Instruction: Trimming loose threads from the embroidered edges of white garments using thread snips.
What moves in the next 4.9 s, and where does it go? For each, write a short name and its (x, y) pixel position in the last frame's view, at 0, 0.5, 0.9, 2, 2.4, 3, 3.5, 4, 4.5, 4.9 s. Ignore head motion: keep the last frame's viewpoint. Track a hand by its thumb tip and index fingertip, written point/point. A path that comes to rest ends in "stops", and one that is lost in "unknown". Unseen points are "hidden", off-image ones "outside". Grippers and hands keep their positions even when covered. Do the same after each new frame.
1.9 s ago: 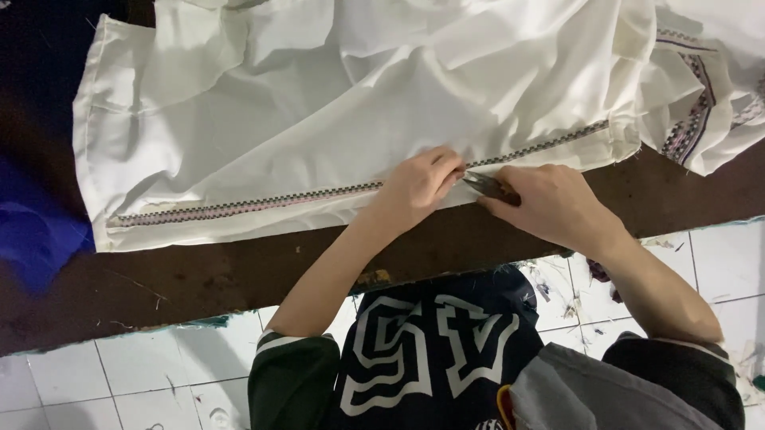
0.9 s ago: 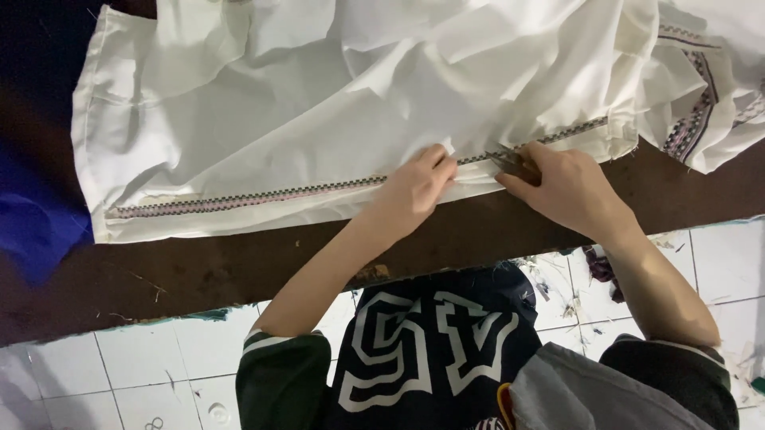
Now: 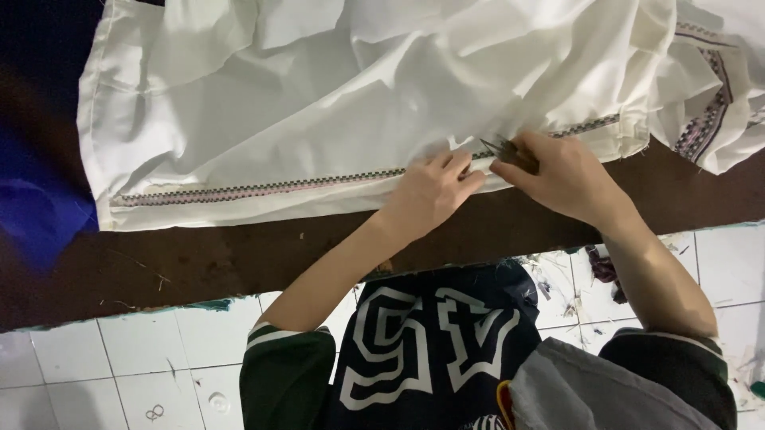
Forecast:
white garment with embroidered stripe: (388, 93) (388, 92) (382, 89) (383, 97) (365, 105) (360, 89) (370, 115) (375, 103) stops
metal thread snips: (509, 153) (584, 142) (557, 162) (439, 180) (393, 207) (426, 165) (440, 185) (531, 117) (394, 213) (375, 198)
left hand: (473, 171)/(472, 176) (535, 293)/(553, 267) (307, 211)/(304, 203) (351, 199)/(351, 197) (322, 189)/(327, 191) (209, 243)/(223, 247) (170, 336)/(179, 324) (282, 260)/(266, 237) (326, 240)/(322, 235) (333, 224)/(326, 223)
right hand: (500, 168)/(515, 157) (556, 157)/(569, 128) (548, 169)/(544, 154) (448, 189)/(430, 161) (395, 221)/(394, 197) (420, 179)/(426, 165) (435, 202)/(447, 181) (511, 138)/(536, 108) (392, 221)/(384, 200) (377, 204)/(369, 192)

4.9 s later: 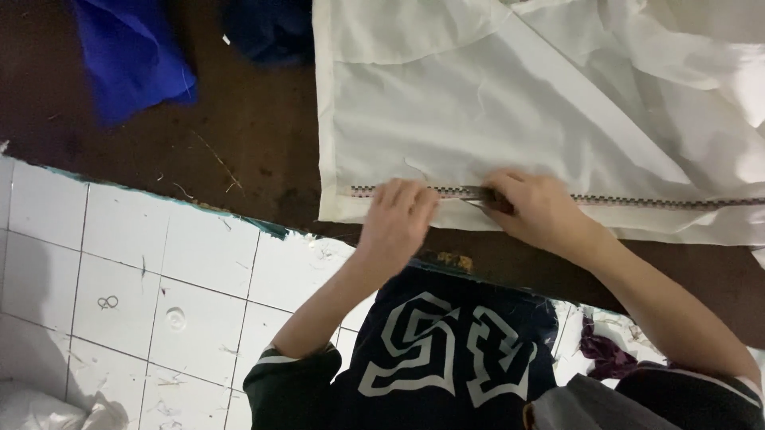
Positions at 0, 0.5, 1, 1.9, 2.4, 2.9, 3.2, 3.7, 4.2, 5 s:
white garment with embroidered stripe: (547, 110) (534, 115) (550, 106) (515, 106) (498, 111) (487, 113) (490, 112) (503, 111) (512, 106) (487, 104)
metal thread snips: (485, 198) (491, 195) (482, 225) (470, 219) (440, 232) (350, 225) (344, 224) (462, 191) (378, 187) (352, 194)
left hand: (436, 205)/(431, 201) (443, 210)/(438, 206) (436, 203)/(432, 204) (254, 268)/(230, 255) (320, 220)/(319, 215) (323, 221)/(323, 220) (318, 224)/(320, 221) (319, 186)/(324, 183) (320, 175)/(326, 174) (263, 199)/(270, 197)
right hand: (485, 205)/(483, 190) (483, 200)/(484, 183) (479, 241)/(491, 217) (460, 235)/(471, 209) (435, 252)/(443, 221) (355, 235)/(362, 216) (350, 232)/(356, 217) (446, 209)/(466, 193) (373, 199)/(392, 184) (350, 211)/(364, 187)

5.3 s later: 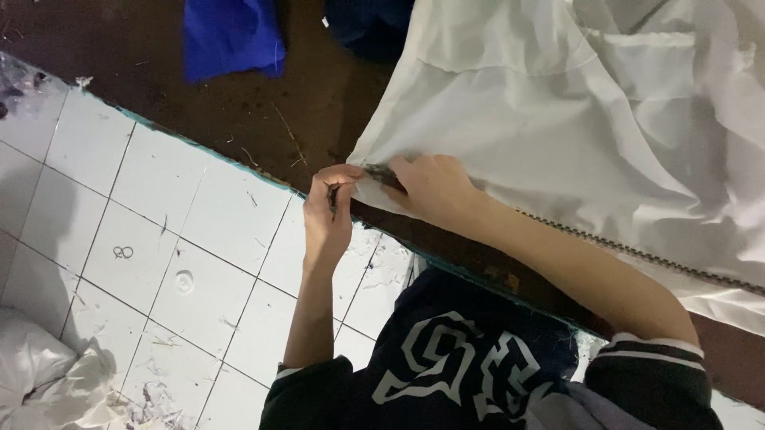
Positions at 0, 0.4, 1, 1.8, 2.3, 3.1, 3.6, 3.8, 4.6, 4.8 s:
white garment with embroidered stripe: (580, 131) (572, 133) (653, 146) (663, 148) (653, 142) (763, 149) stops
metal thread snips: (382, 176) (481, 174) (660, 179) (498, 223) (453, 212) (637, 154) (643, 156) (647, 158) (666, 45) (653, 10)
left hand: (345, 179)/(353, 181) (300, 185)/(309, 180) (457, 182)/(448, 185) (443, 193)/(438, 196) (431, 189)/(425, 194) (514, 122)/(522, 90) (529, 21)/(524, 31) outside/(470, 7) (458, 151)/(457, 165) (463, 156)/(464, 166)
right hand: (389, 189)/(403, 175) (477, 193)/(493, 169) (648, 185)/(675, 170) (491, 240)/(510, 225) (455, 218)/(479, 221) (617, 166)/(654, 150) (629, 164)/(661, 149) (631, 162)/(665, 149) (651, 60)/(676, 57) (638, 34)/(665, 13)

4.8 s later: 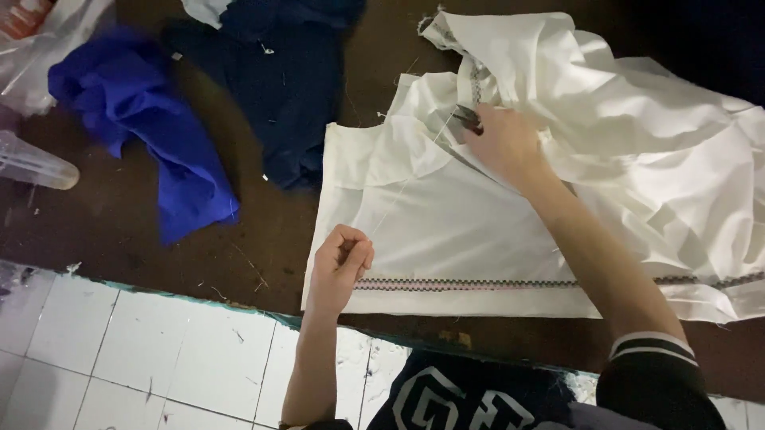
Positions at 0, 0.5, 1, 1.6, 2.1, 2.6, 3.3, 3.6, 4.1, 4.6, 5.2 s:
white garment with embroidered stripe: (538, 189) (538, 189) (541, 190) (545, 190) (555, 195) (570, 199) (570, 198) (576, 199) (580, 193) (591, 202) (580, 198)
metal thread snips: (469, 119) (493, 127) (562, 206) (502, 221) (527, 197) stops
long white thread: (394, 195) (335, 251) (288, 294) stops
left hand: (367, 243)/(369, 250) (294, 279)/(295, 274) (371, 262)/(353, 229) (457, 277)/(450, 264) (536, 282)/(534, 269) (547, 272)/(546, 269) (516, 271)/(513, 269) (536, 276)/(534, 271) (515, 274)/(508, 275) (520, 273)/(514, 272) (479, 272)/(476, 277)
right hand: (465, 135)/(478, 119) (486, 135)/(502, 134) (548, 212)/(567, 200) (502, 230)/(511, 207) (523, 209)/(535, 187) (526, 211)/(538, 189) (530, 209)/(540, 188) (530, 208)/(541, 188) (530, 209)/(541, 189) (529, 211)/(541, 190) (528, 205)/(542, 191)

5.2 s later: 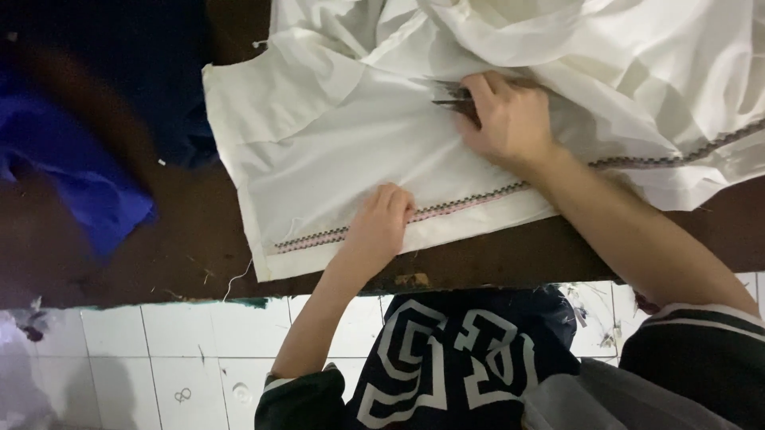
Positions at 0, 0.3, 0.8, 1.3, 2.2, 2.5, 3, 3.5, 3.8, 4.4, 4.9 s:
white garment with embroidered stripe: (478, 110) (477, 110) (473, 108) (466, 113) (458, 112) (467, 110) (471, 112) (458, 115) (451, 113) (458, 107) (445, 112)
metal thread snips: (458, 100) (459, 100) (457, 100) (458, 100) (464, 92) (464, 102) (427, 138) (427, 137) (432, 123) stops
left hand: (414, 211)/(412, 217) (440, 200)/(444, 199) (444, 202)/(450, 208) (434, 218)/(446, 214) (378, 260)/(409, 237) (427, 211)/(429, 198) (435, 202)/(435, 193) (422, 221)/(426, 220) (378, 229)/(382, 229) (426, 195)/(426, 195) (404, 217)/(401, 219)
right hand: (458, 111)/(470, 88) (460, 109)/(469, 89) (462, 113)/(467, 88) (464, 110)/(472, 88) (471, 104)/(477, 84) (463, 113)/(469, 90) (431, 151)/(429, 120) (435, 144)/(432, 122) (438, 128)/(442, 108) (443, 135)/(439, 107) (436, 131)/(439, 107)

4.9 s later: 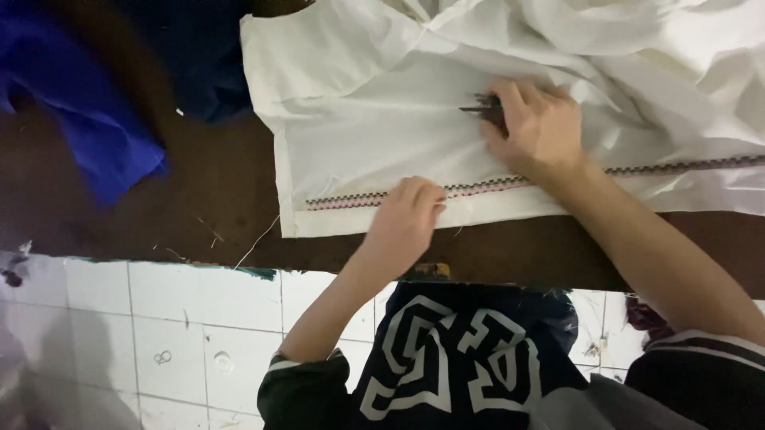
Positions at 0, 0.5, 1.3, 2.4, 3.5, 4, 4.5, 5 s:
white garment with embroidered stripe: (502, 98) (501, 95) (508, 96) (495, 102) (488, 109) (474, 113) stops
metal thread snips: (485, 107) (485, 108) (439, 130) (455, 116) (460, 109) (460, 111) (417, 131) (381, 141)
left hand: (439, 204)/(436, 205) (409, 190)/(410, 194) (420, 192)/(419, 190) (411, 213)/(410, 215) (347, 212)/(352, 222) (372, 284)/(394, 260) (394, 213)/(390, 200) (399, 217)/(388, 208)
right hand: (486, 118)/(495, 93) (488, 118)/(498, 96) (447, 143)/(451, 116) (461, 126)/(469, 104) (456, 115)/(476, 97) (457, 114)/(474, 97) (420, 150)/(432, 125) (389, 155)/(391, 127)

